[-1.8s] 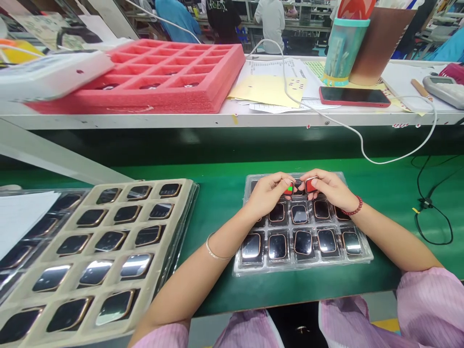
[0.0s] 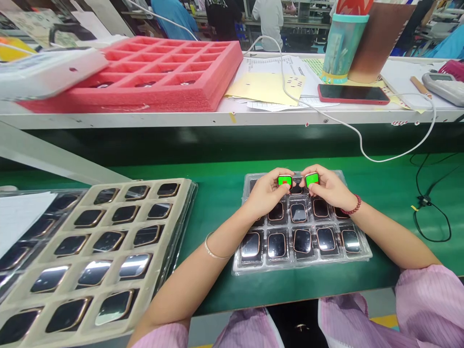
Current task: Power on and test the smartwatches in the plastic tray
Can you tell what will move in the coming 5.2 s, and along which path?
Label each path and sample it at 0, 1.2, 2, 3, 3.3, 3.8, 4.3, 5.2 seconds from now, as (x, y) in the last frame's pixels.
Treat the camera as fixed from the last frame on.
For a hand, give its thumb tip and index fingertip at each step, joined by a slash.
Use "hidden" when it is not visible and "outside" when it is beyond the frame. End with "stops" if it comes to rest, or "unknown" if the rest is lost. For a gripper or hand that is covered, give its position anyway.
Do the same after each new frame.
rose-gold square smartwatch: (285, 181) (285, 180) (283, 179) (268, 164) (283, 173) (289, 181) (289, 182) (287, 184)
rose-gold square smartwatch: (312, 180) (308, 180) (307, 179) (321, 161) (311, 172) (312, 180) stops
left hand: (293, 187)/(293, 176) (291, 189)/(293, 172) (290, 192)/(291, 171) (263, 154)/(281, 166) (292, 183)/(288, 167) (295, 188)/(297, 174) (294, 188)/(297, 176) (296, 184)/(296, 179)
right hand: (306, 190)/(302, 176) (305, 192)/(299, 175) (306, 192)/(297, 172) (323, 155)/(307, 167) (309, 185)/(303, 167) (304, 189)/(302, 177) (303, 189)/(303, 177) (305, 182)/(303, 178)

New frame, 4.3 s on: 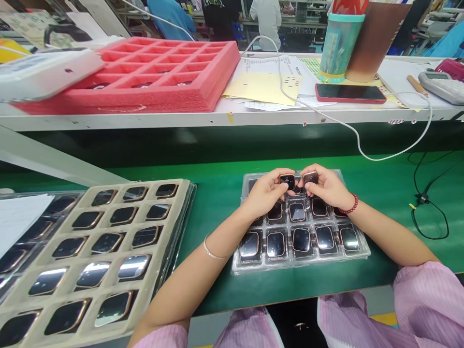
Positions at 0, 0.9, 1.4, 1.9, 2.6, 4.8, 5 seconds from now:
rose-gold square smartwatch: (287, 182) (285, 184) (286, 180) (286, 180) (311, 312) hidden (290, 184)
left hand: (292, 187)/(295, 175) (294, 183)/(294, 178) (291, 187)/(294, 174) (286, 194)/(291, 170) (280, 342)/(349, 315) unknown
right hand: (302, 188)/(301, 176) (304, 181)/(302, 177) (302, 185)/(302, 177) (307, 191)/(302, 179) (316, 170)/(299, 167) unknown

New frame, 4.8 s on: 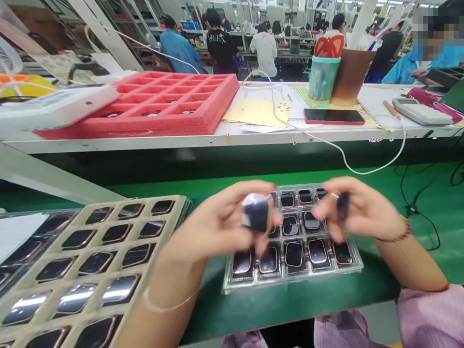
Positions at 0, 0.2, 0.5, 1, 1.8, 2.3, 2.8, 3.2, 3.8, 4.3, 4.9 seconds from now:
rose-gold square smartwatch: hidden (282, 199) (281, 200) (278, 198) (287, 197) (286, 199) (288, 198) (279, 198) (249, 201) stops
rose-gold square smartwatch: hidden (302, 195) (301, 196) (301, 198) (297, 197) (295, 198) (296, 198) (301, 196) (284, 197) hidden hidden
rose-gold square smartwatch: (287, 199) (287, 199) (287, 199) (287, 199) (287, 199) (287, 199) (287, 199) (287, 199) (287, 199) (287, 199) (280, 194)
rose-gold square smartwatch: (305, 196) hidden hidden hidden hidden hidden hidden hidden hidden (311, 188) (313, 184)

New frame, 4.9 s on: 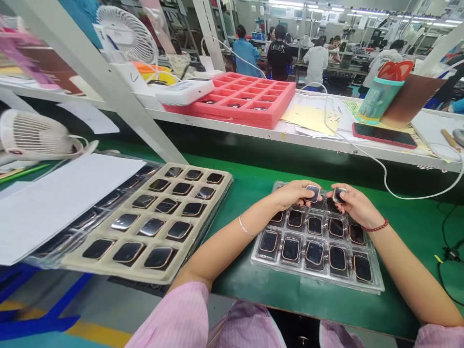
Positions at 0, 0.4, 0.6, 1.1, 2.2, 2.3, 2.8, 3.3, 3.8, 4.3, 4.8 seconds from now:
right hand: (338, 192)/(335, 188) (336, 202)/(327, 191) (334, 200)/(326, 189) (332, 202)/(328, 191) (329, 203)/(326, 196) (329, 203)/(326, 197) (329, 203)/(325, 198) (332, 204)/(325, 195) stops

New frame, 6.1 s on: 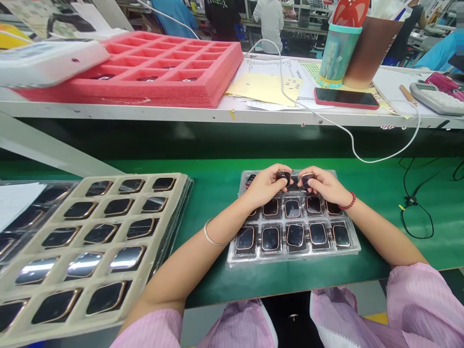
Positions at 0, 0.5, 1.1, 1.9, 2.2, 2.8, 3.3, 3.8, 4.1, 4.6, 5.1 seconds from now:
left hand: (289, 183)/(291, 174) (289, 185)/(290, 174) (288, 187)/(290, 173) (281, 190)/(289, 171) (282, 190)/(290, 171) (287, 187)/(290, 171) (291, 183)/(290, 174) (292, 173)/(291, 177) (290, 171)/(291, 173) (292, 176)/(289, 177) (291, 181)/(290, 176)

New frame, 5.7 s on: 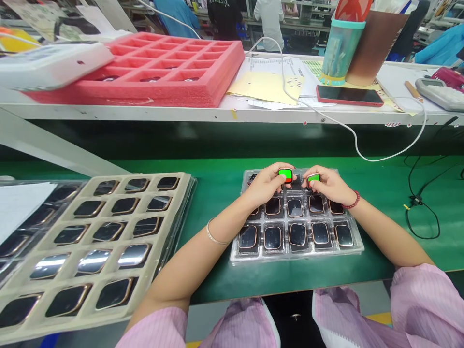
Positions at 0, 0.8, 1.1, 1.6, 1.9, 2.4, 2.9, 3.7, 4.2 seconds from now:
rose-gold square smartwatch: (285, 175) (282, 174) (281, 174) (282, 174) (279, 175) (282, 174) (281, 169) (276, 161) (279, 162)
rose-gold square smartwatch: (313, 179) (311, 177) (311, 177) (312, 179) (309, 177) (309, 177) (310, 172) (315, 167) (313, 165)
left hand: (289, 178)/(293, 170) (288, 182)/(290, 169) (288, 183)/(290, 169) (288, 185)/(289, 168) (288, 180)/(287, 170) (289, 183)/(289, 169) (291, 182)/(286, 160) (273, 153)/(285, 161) (278, 158)/(287, 164)
right hand: (307, 184)/(303, 179) (309, 187)/(303, 176) (310, 186)/(302, 175) (308, 187)/(303, 177) (310, 185)/(301, 173) (309, 185)/(298, 171) (307, 185)/(303, 161) (311, 173)/(306, 164) (318, 164)/(309, 167)

